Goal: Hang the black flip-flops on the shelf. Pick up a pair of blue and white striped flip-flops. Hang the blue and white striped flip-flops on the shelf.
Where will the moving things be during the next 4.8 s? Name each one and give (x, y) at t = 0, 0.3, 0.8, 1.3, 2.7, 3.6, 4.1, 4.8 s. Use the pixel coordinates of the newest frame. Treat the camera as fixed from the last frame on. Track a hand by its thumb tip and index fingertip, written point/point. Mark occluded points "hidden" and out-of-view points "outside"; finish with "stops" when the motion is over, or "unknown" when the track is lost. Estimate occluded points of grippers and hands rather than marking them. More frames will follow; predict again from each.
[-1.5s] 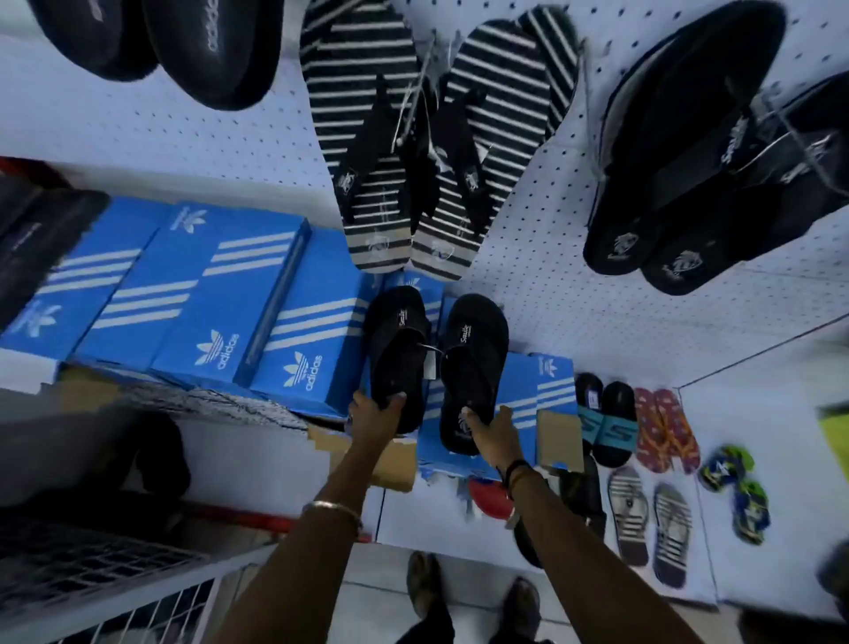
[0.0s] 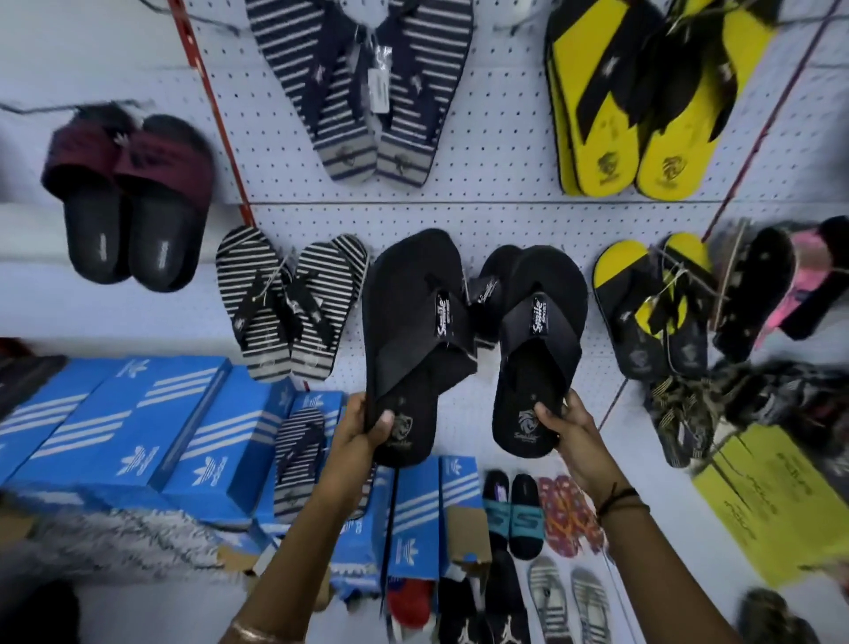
pair of black flip-flops: (471, 348) (470, 278) (462, 295) (463, 304) (474, 314) stops
pair of blue and white striped flip-flops: (308, 465) (308, 465) (308, 465) (308, 465) (326, 456) (324, 454) (354, 266) outside
left hand: (391, 413)/(394, 400) (403, 327)/(401, 321) (415, 341)/(413, 337) (427, 353)/(421, 338) (303, 493)/(277, 485) (277, 514)/(276, 495) (255, 354)/(249, 327) (261, 39)/(257, 32)
right hand: (533, 405)/(534, 380) (519, 329)/(524, 315) (492, 348)/(499, 335) (489, 350)/(499, 335) (342, 479)/(369, 475) (363, 501)/(366, 475) (423, 327)/(426, 299) (427, 58)/(460, 58)

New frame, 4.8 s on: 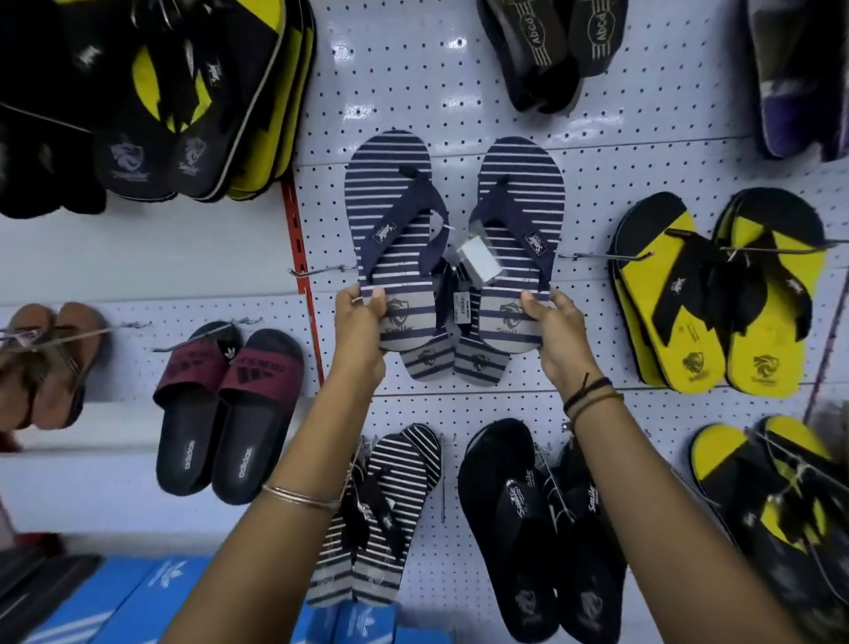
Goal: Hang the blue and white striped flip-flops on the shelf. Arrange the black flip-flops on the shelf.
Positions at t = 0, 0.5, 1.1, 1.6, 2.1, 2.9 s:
pair of blue and white striped flip-flops: (455, 243) (452, 285) stops
left hand: (381, 290)/(376, 283) (405, 338)/(400, 331) (411, 348)/(405, 337) (426, 326)/(377, 294) (440, 324)/(411, 254) (542, 513)/(515, 450)
right hand: (519, 293)/(541, 286) (493, 339)/(517, 333) (493, 343)/(513, 333) (487, 321)/(529, 280) (473, 314)/(493, 244) (557, 481)/(575, 426)

